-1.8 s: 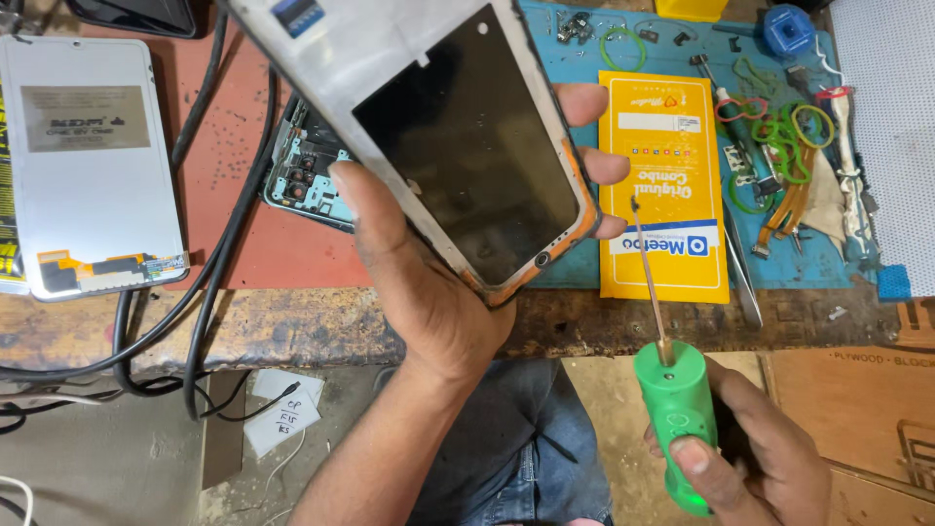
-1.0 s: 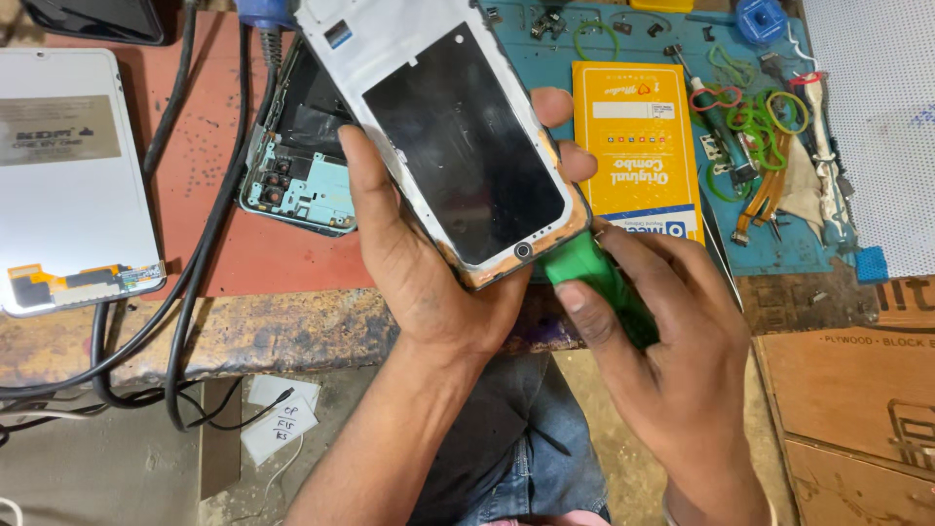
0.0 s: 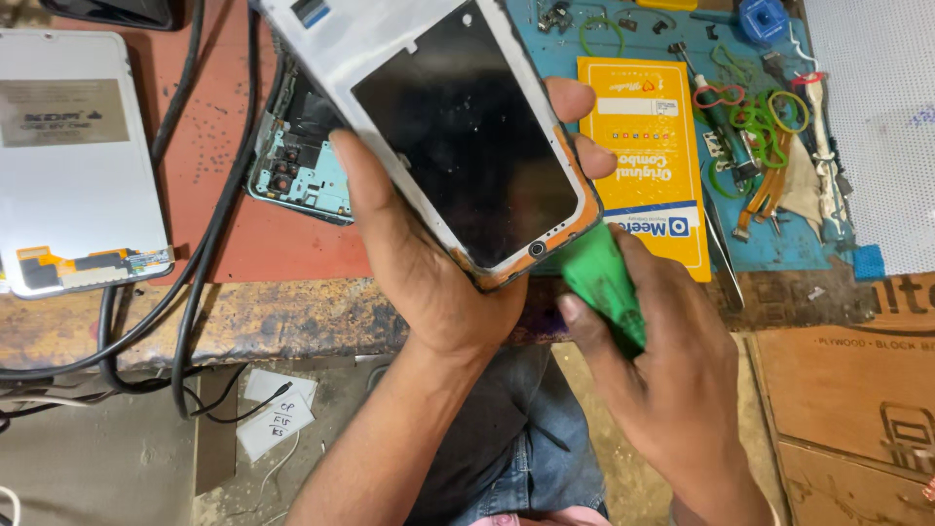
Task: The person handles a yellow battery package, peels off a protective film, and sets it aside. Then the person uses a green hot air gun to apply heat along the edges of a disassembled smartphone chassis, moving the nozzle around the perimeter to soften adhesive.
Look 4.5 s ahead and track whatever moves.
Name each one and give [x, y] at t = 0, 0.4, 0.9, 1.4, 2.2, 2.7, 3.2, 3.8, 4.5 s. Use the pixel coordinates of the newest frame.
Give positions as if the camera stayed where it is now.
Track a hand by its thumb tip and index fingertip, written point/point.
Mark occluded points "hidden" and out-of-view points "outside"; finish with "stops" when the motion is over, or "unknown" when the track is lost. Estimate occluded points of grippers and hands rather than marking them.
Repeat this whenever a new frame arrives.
smartphone chassis with black panel and orange trim: [431, 85] [297, 162] [265, 206] [269, 234] [261, 241] [251, 242] [259, 242] [357, 102] [393, 108]
green handheld tool with metal rod tip: [602, 285] [630, 396] [593, 418] [581, 415] [578, 417] [572, 416] [583, 410] [641, 388] [640, 382]
left hand: [328, 166]/[506, 116] [268, 316]/[418, 138] [268, 365]/[389, 170] [266, 374]/[389, 180] [266, 374]/[394, 189] [245, 367]/[364, 178] [236, 337]/[386, 151] [244, 193]/[433, 113] [280, 185]/[471, 136]
right hand: [581, 307]/[626, 241] [629, 421]/[627, 343] [601, 449]/[595, 372] [587, 445]/[583, 370] [587, 451]/[582, 374] [580, 445]/[581, 377] [591, 438]/[588, 363] [628, 411]/[655, 346] [629, 406]/[656, 339]

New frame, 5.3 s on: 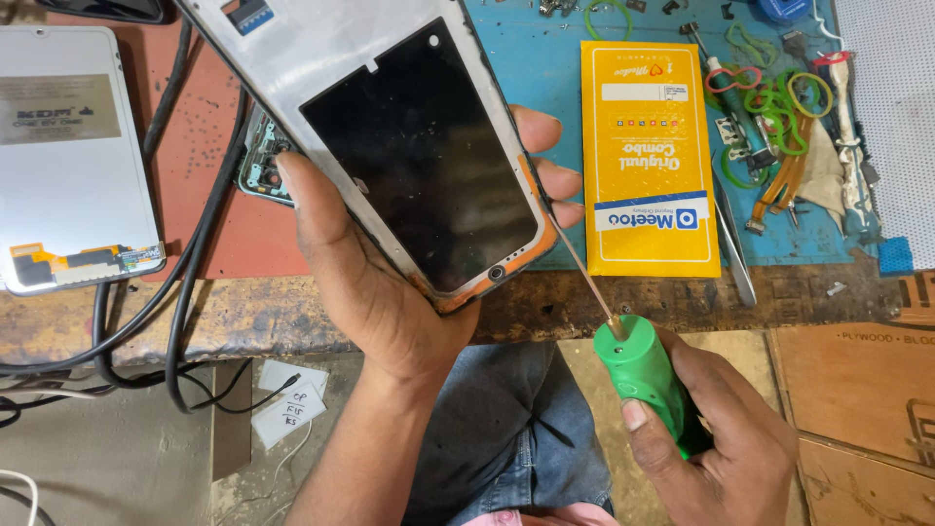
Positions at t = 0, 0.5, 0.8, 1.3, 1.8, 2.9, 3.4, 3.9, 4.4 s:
smartphone chassis with black panel and orange trim: [386, 95] [386, 96] [390, 98] [397, 100] [415, 111] [466, 141] [477, 149] [489, 156] [497, 165]
green handheld tool with metal rod tip: [643, 376] [638, 371] [637, 368] [632, 365] [634, 362] [639, 354] [640, 351] [646, 348] [651, 342]
left hand: [277, 180]/[469, 125] [282, 188]/[470, 126] [284, 189]/[474, 131] [289, 185]/[485, 137] [310, 199]/[500, 154] [359, 201]/[537, 156] [365, 201]/[542, 158] [374, 197]/[545, 164] [386, 209]/[550, 177]
right hand: [630, 400]/[655, 331] [628, 395]/[654, 331] [628, 393]/[655, 332] [627, 391]/[656, 326] [628, 389]/[654, 323] [631, 380]/[657, 317] [631, 378]/[657, 309] [634, 376]/[665, 306] [640, 371]/[670, 293]

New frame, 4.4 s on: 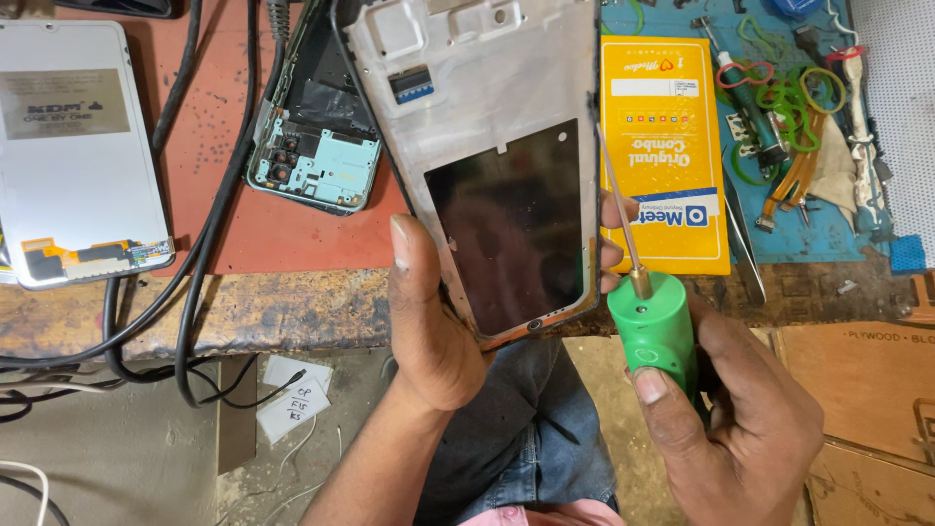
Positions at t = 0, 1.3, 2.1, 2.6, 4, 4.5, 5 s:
smartphone chassis with black panel and orange trim: [501, 159] [464, 152] [479, 161] [463, 175] [484, 179] [499, 181] [515, 192]
green handheld tool with metal rod tip: [656, 339] [668, 366] [634, 354] [657, 338] [642, 333] [651, 323] [662, 307]
left hand: [389, 204]/[554, 172] [357, 207]/[531, 149] [378, 219]/[530, 160] [364, 254]/[526, 161] [386, 256]/[474, 195] [393, 269]/[536, 188] [408, 263]/[500, 183]
right hand: [644, 368]/[675, 290] [664, 398]/[689, 330] [624, 386]/[644, 316] [653, 353]/[670, 284] [637, 367]/[663, 287] [642, 359]/[672, 280] [657, 346]/[681, 269]

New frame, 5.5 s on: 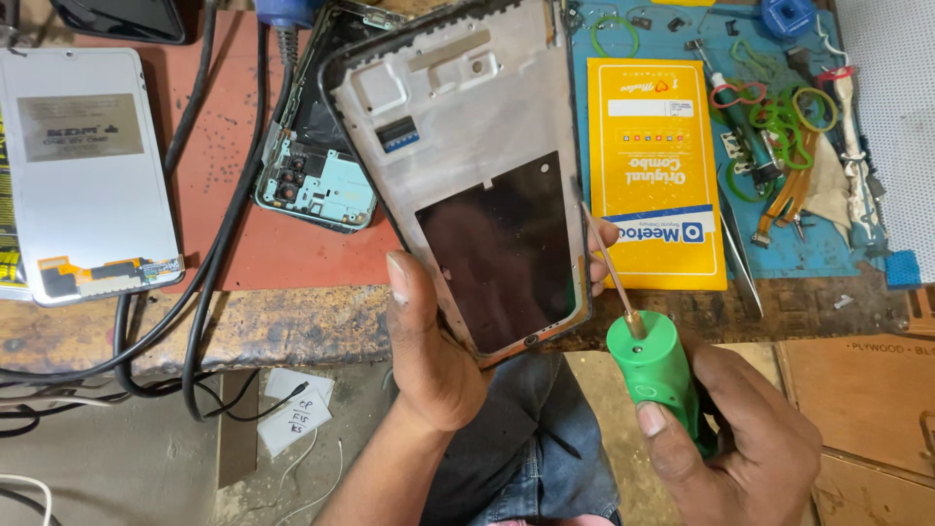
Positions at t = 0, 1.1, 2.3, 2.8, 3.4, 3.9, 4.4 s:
smartphone chassis with black panel and orange trim: [485, 191] [519, 204] [532, 208] [534, 210] [534, 209] [582, 268] [571, 288]
green handheld tool with metal rod tip: [656, 374] [665, 326] [668, 321] [669, 321] [669, 319] [816, 331] [874, 328]
left hand: [390, 259]/[534, 180] [412, 268]/[573, 204] [424, 251]/[509, 201] [430, 267]/[502, 199] [431, 260]/[501, 200] [476, 282]/[587, 268] [480, 290]/[569, 281]
right hand: [645, 399]/[671, 332] [658, 355]/[688, 286] [661, 344]/[683, 265] [664, 347]/[682, 263] [662, 345]/[680, 262] [781, 346]/[831, 273] [844, 377]/[866, 322]

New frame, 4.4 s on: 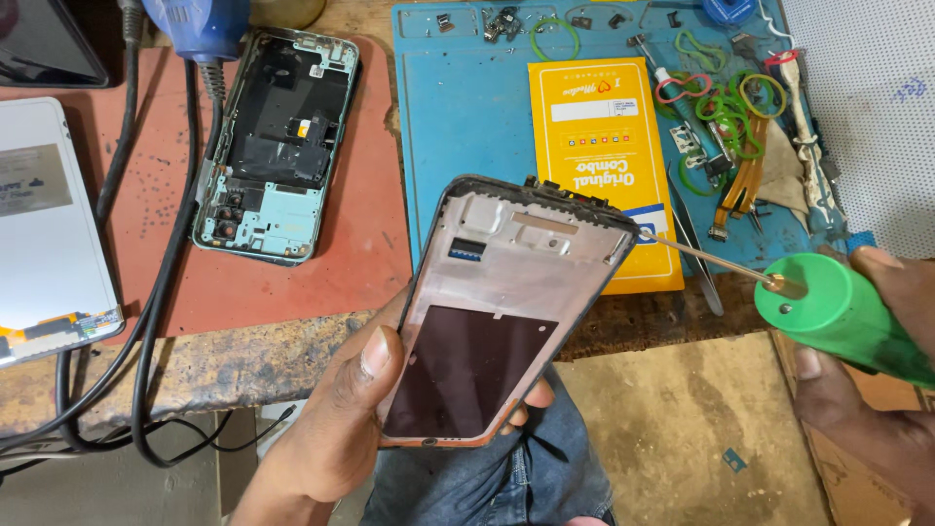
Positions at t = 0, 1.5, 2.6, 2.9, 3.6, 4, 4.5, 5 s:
smartphone chassis with black panel and orange trim: [498, 314] [466, 284] [469, 288] [473, 288] [476, 289] [478, 290] [481, 292] [485, 297]
green handheld tool with metal rod tip: [836, 310] [854, 228] [812, 231] [812, 231] [805, 230] [802, 229] [798, 226] [791, 223]
left hand: [380, 337]/[510, 300] [358, 280]/[473, 263] [359, 277]/[477, 265] [366, 276]/[478, 267] [370, 278]/[477, 265] [373, 289]/[478, 269] [384, 293]/[485, 274] [386, 295]/[490, 272]
right hand: [810, 361]/[827, 305] [819, 272]/[802, 228] [807, 277]/[837, 173] [798, 270]/[839, 173] [786, 273]/[826, 175] [787, 269]/[829, 167] [783, 264]/[826, 165] [777, 266]/[808, 160]

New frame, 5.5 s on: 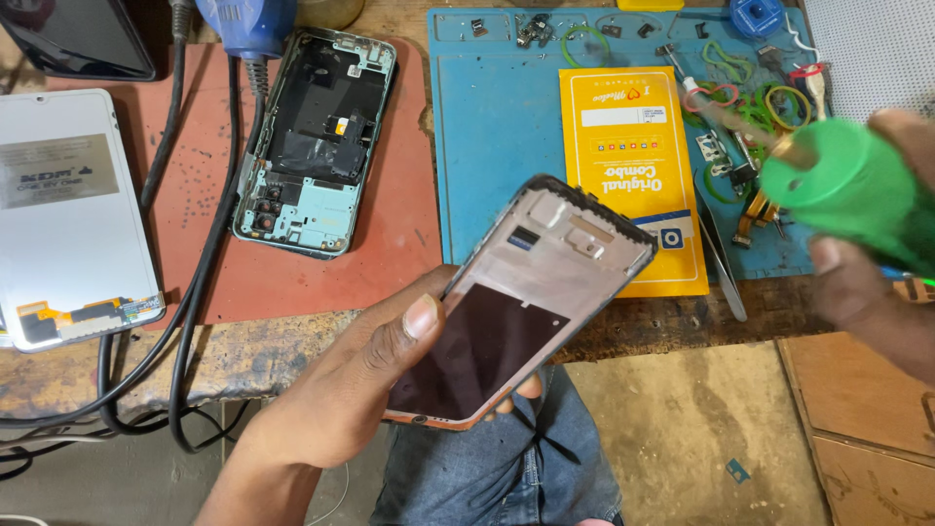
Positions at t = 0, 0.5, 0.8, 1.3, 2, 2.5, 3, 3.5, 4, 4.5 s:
smartphone chassis with black panel and orange trim: [520, 304] [495, 284] [483, 280] [482, 295] [354, 210] [300, 204] [282, 215] [234, 201] stops
green handheld tool with metal rod tip: [852, 187] [889, 450] [859, 407] [848, 427] [592, 452] [655, 408] [708, 63] [575, 425] [560, 433] [544, 426]
left hand: [429, 288]/[515, 266] [384, 263]/[486, 249] [373, 264]/[494, 272] [367, 276]/[492, 274] [244, 249]/[418, 212] [188, 256]/[371, 201] [166, 278]/[356, 210] [137, 273]/[317, 186] [129, 280]/[322, 193] [134, 277]/[325, 193]
right hand: [795, 247]/[821, 193] [842, 407]/[857, 388] [833, 472]/[868, 469] [756, 370]/[773, 331] [587, 482]/[596, 406] [600, 439]/[646, 367] [625, 24]/outside [559, 465]/[573, 368] [562, 463]/[566, 380] [534, 450]/[549, 371]

